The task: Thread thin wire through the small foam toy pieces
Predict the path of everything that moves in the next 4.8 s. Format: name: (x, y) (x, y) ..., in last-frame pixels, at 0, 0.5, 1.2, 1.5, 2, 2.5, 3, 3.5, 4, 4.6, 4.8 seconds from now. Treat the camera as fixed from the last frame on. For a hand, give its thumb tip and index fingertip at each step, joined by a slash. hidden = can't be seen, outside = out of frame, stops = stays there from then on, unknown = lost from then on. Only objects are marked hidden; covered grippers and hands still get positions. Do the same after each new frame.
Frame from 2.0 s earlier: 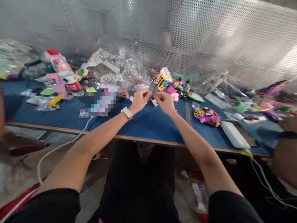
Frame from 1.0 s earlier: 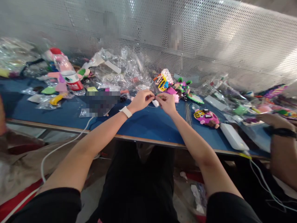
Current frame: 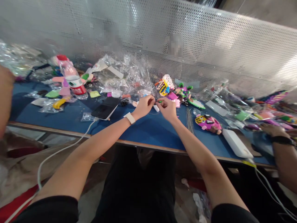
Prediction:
long thin metal wire: (150, 77) (149, 76) (147, 73) (152, 73) (153, 68) (155, 63) (148, 69) (153, 66) (156, 67) (158, 69) (158, 69)

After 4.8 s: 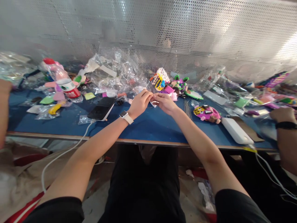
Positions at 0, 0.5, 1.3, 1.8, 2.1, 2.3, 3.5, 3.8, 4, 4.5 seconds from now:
long thin metal wire: (150, 63) (152, 64) (154, 61) (157, 61) (152, 82) (153, 84) (145, 63) (142, 64) (140, 63) (146, 61)

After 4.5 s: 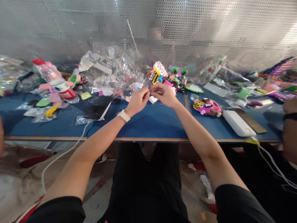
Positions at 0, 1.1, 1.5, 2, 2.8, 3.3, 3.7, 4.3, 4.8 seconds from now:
long thin metal wire: (139, 56) hidden hidden hidden (134, 58) (128, 63) (123, 70) (128, 68) (132, 67)
left hand: (150, 92)/(147, 98) (148, 90)/(148, 94) (148, 91)/(149, 93) (149, 93)/(149, 97) (150, 91)/(147, 98) (149, 91)/(149, 95) (149, 90)/(148, 92) stops
right hand: (149, 93)/(151, 91) (150, 90)/(152, 92) (150, 90)/(151, 89) (151, 90)/(150, 90) (149, 91)/(152, 91) (151, 90)/(154, 93) (151, 87)/(153, 93) (149, 89)/(152, 92) (148, 93)/(151, 92)

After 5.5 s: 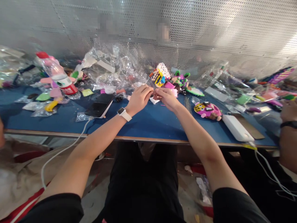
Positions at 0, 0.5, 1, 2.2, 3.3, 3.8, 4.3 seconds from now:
left hand: (152, 92)/(154, 93) (152, 95)/(154, 95) (152, 94)/(154, 96) (152, 93)/(153, 95) (153, 99)/(153, 102) (152, 98)/(153, 100) (151, 96)/(151, 96)
right hand: (153, 89)/(154, 95) (153, 91)/(155, 94) (151, 91)/(154, 95) (150, 92)/(154, 93) (155, 101)/(155, 100) (153, 99)/(155, 95) (151, 95)/(153, 96)

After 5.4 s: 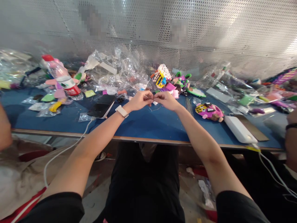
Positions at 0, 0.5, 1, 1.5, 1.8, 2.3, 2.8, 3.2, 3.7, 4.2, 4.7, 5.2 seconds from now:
long thin metal wire: (132, 82) (132, 81) (133, 76) (135, 69) (135, 73) (135, 77) (136, 80) (136, 83) (135, 75) (147, 60) (153, 60) (149, 64)
left hand: (155, 101)/(152, 100) (154, 101)/(153, 101) (154, 98)/(152, 98) (152, 96)/(153, 97) (153, 94)/(153, 96) (152, 96)/(153, 97) (153, 95)/(154, 97) (154, 92)/(152, 95) (153, 90)/(150, 94) (153, 91)/(152, 95) (152, 91)/(152, 93) (156, 91)/(153, 93)
right hand: (151, 99)/(155, 102) (150, 99)/(155, 102) (151, 96)/(155, 100) (151, 95)/(155, 98) (151, 92)/(155, 98) (153, 95)/(154, 98) (155, 95)/(155, 96) (156, 95)/(155, 95) (153, 94)/(154, 94) (153, 98)/(154, 98) (152, 92)/(154, 94) (153, 90)/(156, 94)

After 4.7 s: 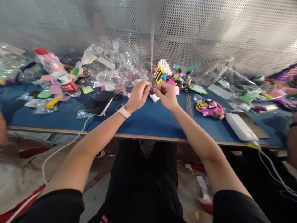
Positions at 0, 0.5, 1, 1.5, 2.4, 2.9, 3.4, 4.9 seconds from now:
long thin metal wire: (152, 53) (147, 58) (150, 45) (145, 65) hidden hidden hidden hidden

